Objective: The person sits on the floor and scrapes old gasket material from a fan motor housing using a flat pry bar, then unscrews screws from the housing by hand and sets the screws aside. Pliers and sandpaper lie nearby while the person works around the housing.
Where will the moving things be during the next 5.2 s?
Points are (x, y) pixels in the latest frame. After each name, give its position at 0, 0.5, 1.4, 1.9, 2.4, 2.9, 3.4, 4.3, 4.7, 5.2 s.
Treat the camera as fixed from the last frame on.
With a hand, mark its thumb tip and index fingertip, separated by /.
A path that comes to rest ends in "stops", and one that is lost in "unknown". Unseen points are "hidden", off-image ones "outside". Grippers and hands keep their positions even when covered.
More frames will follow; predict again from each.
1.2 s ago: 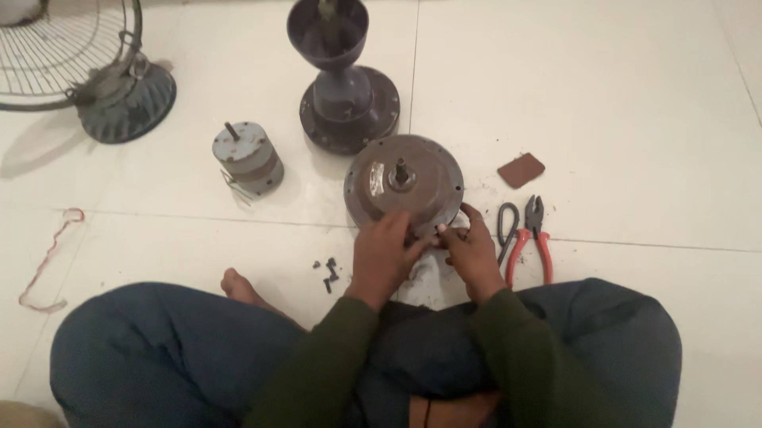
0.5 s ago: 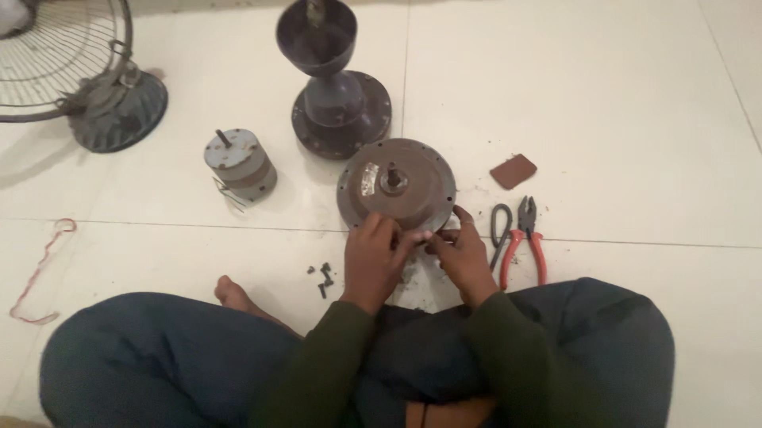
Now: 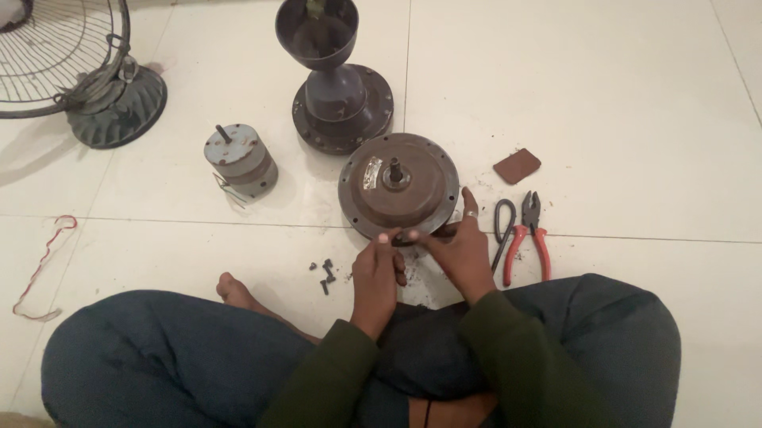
small dark screw: (402, 237) (403, 240) (421, 236) (406, 242) (416, 242) (424, 238) (406, 243) stops
left hand: (383, 237)/(404, 236) (393, 241)/(409, 229) (412, 245)/(423, 231) (397, 256)/(410, 239) (417, 247)/(417, 229) (434, 254)/(422, 224) (421, 266)/(405, 236) (407, 245)/(396, 245) stops
right hand: (413, 233)/(469, 188) (406, 243)/(464, 183) (430, 234)/(451, 180) (409, 241)/(461, 181) (417, 246)/(456, 178) (431, 237)/(451, 184) (433, 220)/(448, 180) (427, 227)/(453, 180) stops

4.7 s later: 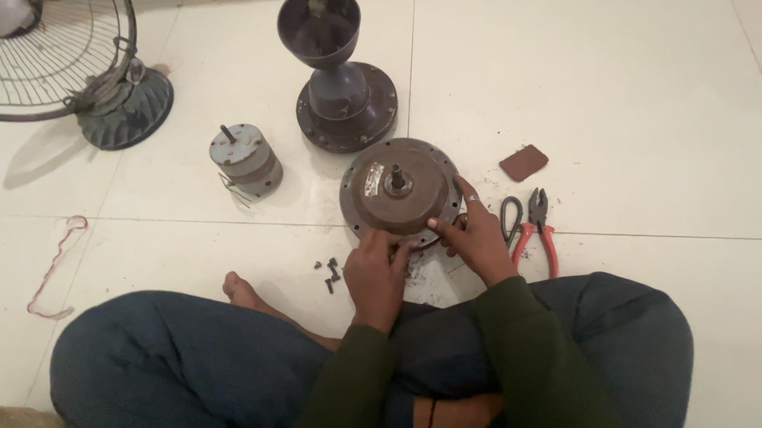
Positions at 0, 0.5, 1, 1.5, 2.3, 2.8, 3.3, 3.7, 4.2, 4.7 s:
left hand: (413, 244)/(396, 246) (415, 244)/(397, 244) (413, 246)/(404, 238) (410, 247)/(401, 238) (414, 245)/(408, 239) (410, 247)/(404, 240) (418, 243)/(408, 241) (415, 244)/(410, 238) (420, 246)/(406, 238) (419, 240)/(402, 243)

